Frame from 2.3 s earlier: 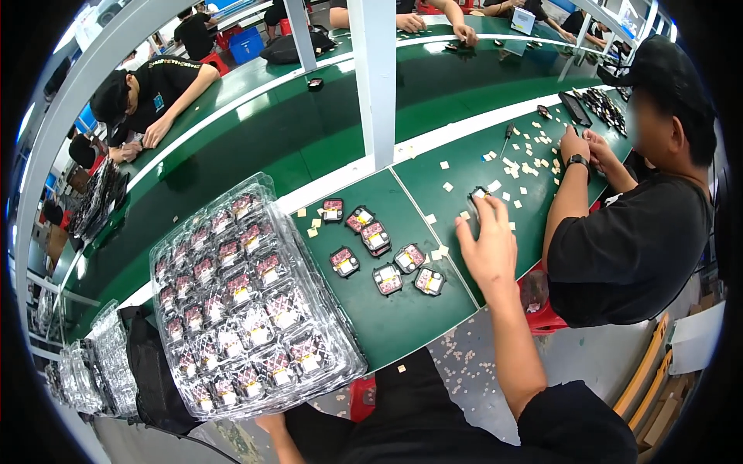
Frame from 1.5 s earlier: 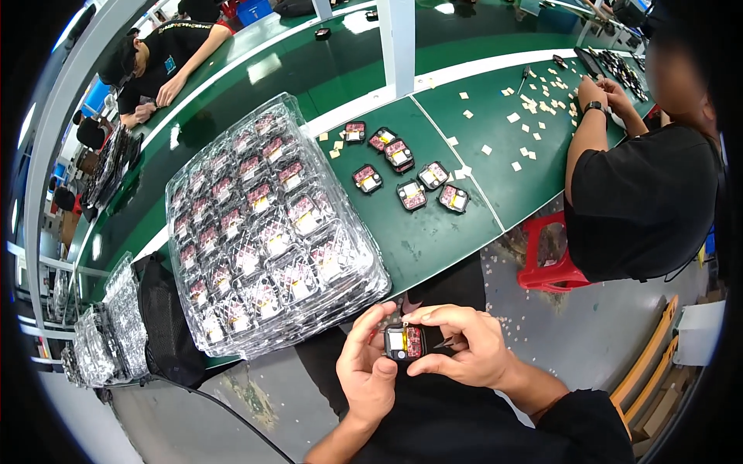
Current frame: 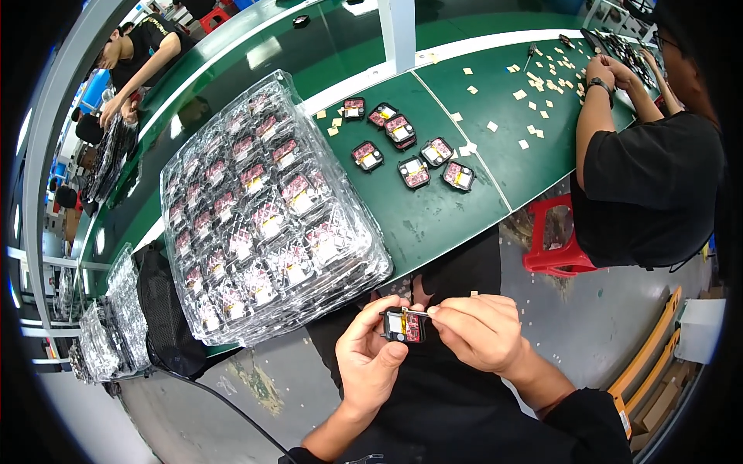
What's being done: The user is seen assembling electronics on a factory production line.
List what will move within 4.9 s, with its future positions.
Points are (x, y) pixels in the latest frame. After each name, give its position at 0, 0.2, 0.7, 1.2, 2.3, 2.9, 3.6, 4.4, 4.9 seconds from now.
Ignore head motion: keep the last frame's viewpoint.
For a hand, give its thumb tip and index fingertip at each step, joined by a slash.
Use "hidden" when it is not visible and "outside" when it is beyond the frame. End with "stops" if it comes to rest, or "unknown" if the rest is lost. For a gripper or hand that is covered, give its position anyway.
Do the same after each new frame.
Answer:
metal tweezers: (420, 313) (421, 316) (418, 315) (415, 317) (415, 318) (406, 320) (468, 212) (450, 357) (411, 322)
black watch case with red circuit board: (404, 326) (401, 327) (399, 328) (394, 328) (401, 332) (391, 333) (208, 314) (199, 310) (199, 310)
black watch case with red circuit board: (457, 175) (457, 175) (457, 175) (457, 175) (457, 175) (457, 175) (457, 175) (423, 346) (390, 330)
left hand: (402, 349)/(393, 295) (401, 350)/(393, 296) (401, 349)/(392, 298) (392, 349)/(389, 300) (412, 353)/(392, 301) (404, 352)/(382, 305) (223, 318)/(209, 310) (373, 341)/(416, 322) (381, 351)/(371, 305)
right hand: (439, 321)/(436, 308) (438, 323)/(438, 311) (435, 324)/(432, 311) (430, 324)/(430, 312) (427, 326)/(425, 315) (423, 330)/(416, 318) (477, 219)/(476, 207) (437, 345)/(410, 314) (427, 331)/(425, 313)

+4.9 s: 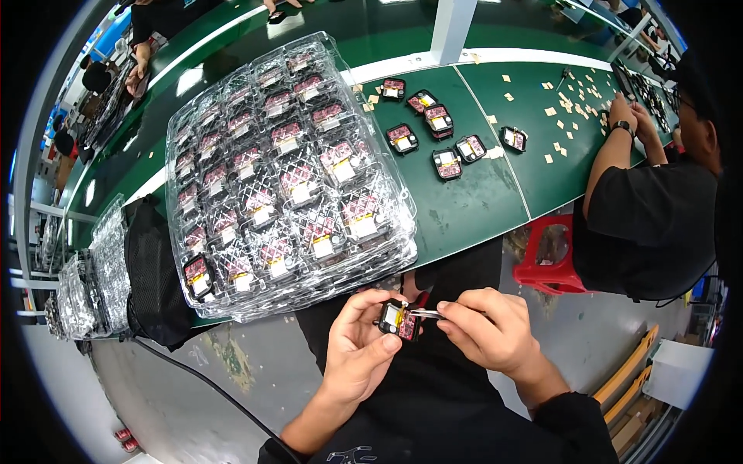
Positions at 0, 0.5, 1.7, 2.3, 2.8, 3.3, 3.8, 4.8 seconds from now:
metal tweezers: (426, 313) (422, 311) (422, 313) (424, 314) (424, 314) (426, 315) (424, 314) (509, 227)
black watch case with red circuit board: (398, 320) hidden (402, 324) (404, 325) (407, 326) (409, 327) (406, 325) (219, 292)
right hand: (440, 325)/(444, 306) (432, 317)/(439, 305) (433, 316)/(442, 309) (433, 319)/(440, 309) (434, 320)/(441, 310) (433, 320)/(440, 312) (434, 320)/(442, 311) (493, 222)/(502, 212)

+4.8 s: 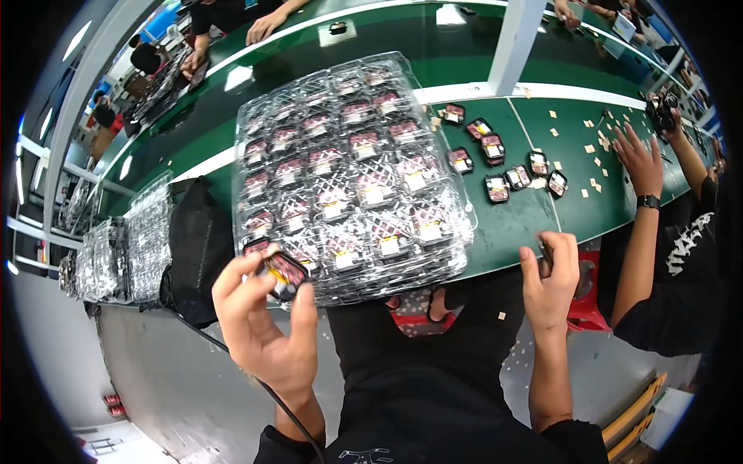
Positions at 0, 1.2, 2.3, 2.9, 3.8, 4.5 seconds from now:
metal tweezers: (542, 251) hidden hidden (460, 319) (455, 319) (445, 324)
black watch case with red circuit board: (284, 274) (254, 214) stops
black watch case with red circuit board: (557, 183) hidden (492, 260) (437, 321) (445, 330) (434, 336)
left hand: (309, 290)/(265, 275) (396, 325)/(369, 301) (456, 347)/(444, 305) (438, 350)/(424, 291) (451, 359)/(439, 299) (445, 362)/(427, 304)
right hand: (529, 245)/(538, 236) (488, 161)/(493, 135) (480, 287)/(499, 254) (469, 329)/(468, 294) (470, 326)/(473, 314) (470, 325)/(469, 312)

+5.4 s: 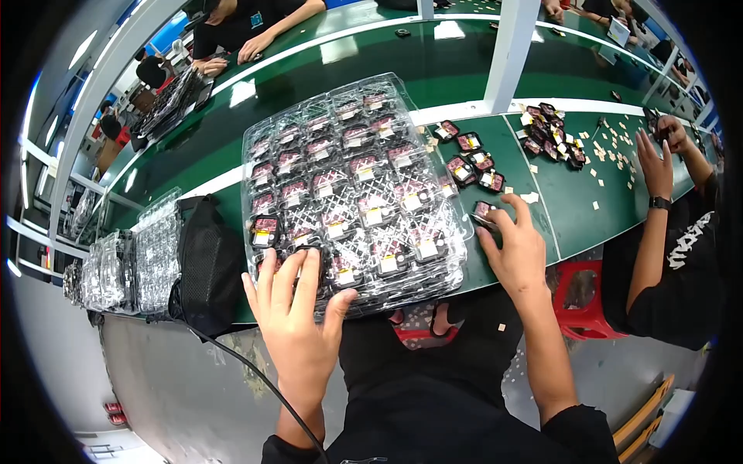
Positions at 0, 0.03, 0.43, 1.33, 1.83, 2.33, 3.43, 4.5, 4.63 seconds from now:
metal tweezers: (483, 224) (487, 229) (517, 271) (451, 332) (447, 334) (449, 338) (446, 335) stops
black watch case with red circuit board: (485, 212) (487, 218) (509, 249) (420, 343) (425, 341) stops
left hand: (340, 289)/(310, 258) (344, 291)/(310, 257) (364, 324)/(324, 294) (414, 368)/(422, 312) (433, 367)/(418, 312) (438, 370)/(420, 315) (440, 370)/(426, 318) (440, 363)/(422, 317) (439, 364)/(425, 319)
right hand: (479, 230)/(487, 215) (482, 233)/(491, 220) (494, 272)/(517, 253) (454, 349)/(461, 322) (464, 343)/(465, 330) (460, 344)/(463, 333) (458, 342)/(461, 333) stops

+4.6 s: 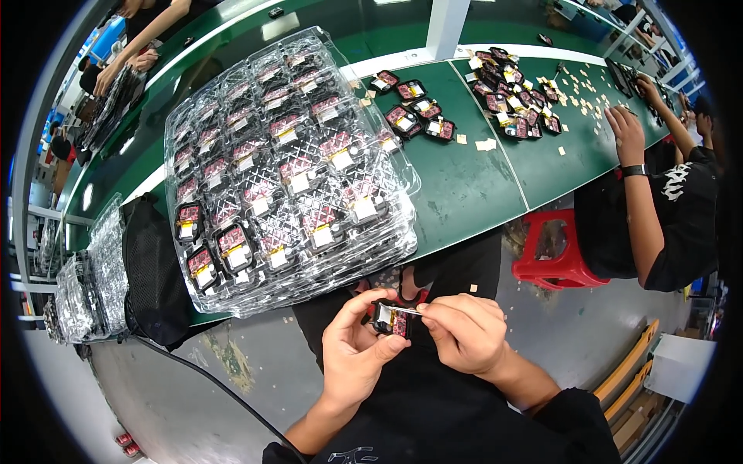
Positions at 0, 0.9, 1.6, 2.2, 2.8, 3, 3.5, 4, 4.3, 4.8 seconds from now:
metal tweezers: (406, 311) (410, 308) (411, 308) (440, 295) (464, 198) (503, 169) (441, 150) (462, 334) (436, 347) (419, 298)
black watch case with red circuit board: (391, 320) (392, 320) (393, 320) (383, 337) (222, 203) (221, 202) stops
black watch case with red circuit board: (439, 130) (439, 130) (439, 130) (439, 130) (439, 130) (439, 130) (449, 133) (440, 302) (418, 322) (400, 316)
left hand: (407, 342)/(384, 292) (406, 341)/(381, 289) (408, 344)/(383, 292) (402, 359)/(368, 308) (237, 202)/(219, 189) (245, 211)/(223, 189) (302, 274)/(256, 235) (410, 337)/(383, 266) (393, 340)/(395, 289) (394, 344)/(391, 282)
right hand: (422, 314)/(426, 305) (432, 314)/(432, 308) (426, 313)/(430, 303) (447, 298)/(452, 285) (478, 209)/(479, 197) (499, 181)/(510, 165) (439, 161)/(453, 145) (422, 328)/(448, 294) (401, 360)/(428, 309) (435, 306)/(437, 291)

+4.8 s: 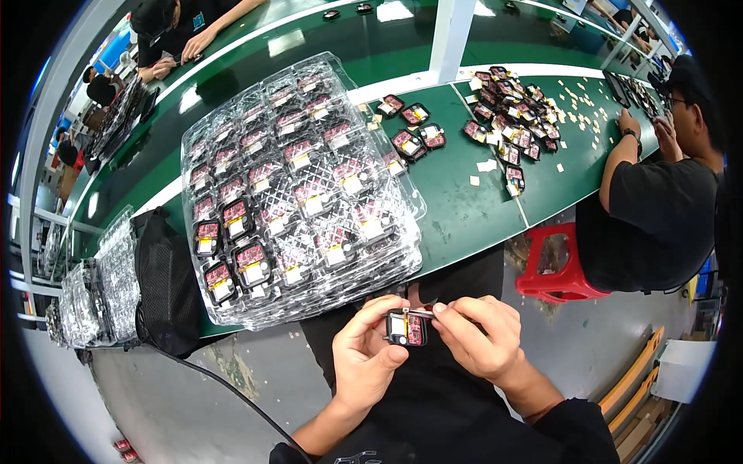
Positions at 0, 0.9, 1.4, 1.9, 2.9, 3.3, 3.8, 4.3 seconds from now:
metal tweezers: (423, 313) (422, 314) (422, 318) (458, 267) (424, 177) (418, 167) (422, 187) (467, 273)
black watch case with red circuit board: (405, 328) (404, 329) (406, 333) (373, 342) (195, 193) (200, 195) stops
black watch case with red circuit board: (407, 144) (407, 144) (407, 144) (407, 144) (407, 144) (421, 158) (433, 177) (472, 235)
left hand: (400, 354)/(397, 298) (407, 356)/(399, 299) (410, 358)/(400, 298) (394, 378)/(361, 316) (203, 199)/(198, 195) (207, 200)/(202, 194) (205, 200)/(194, 183) (368, 340)/(355, 305)
right hand: (438, 320)/(439, 306) (435, 322)/(437, 311) (436, 323)/(437, 315) (461, 272)/(463, 257) (420, 190)/(440, 168) (413, 179)/(429, 162) (428, 199)/(438, 184) (471, 254)/(472, 237)

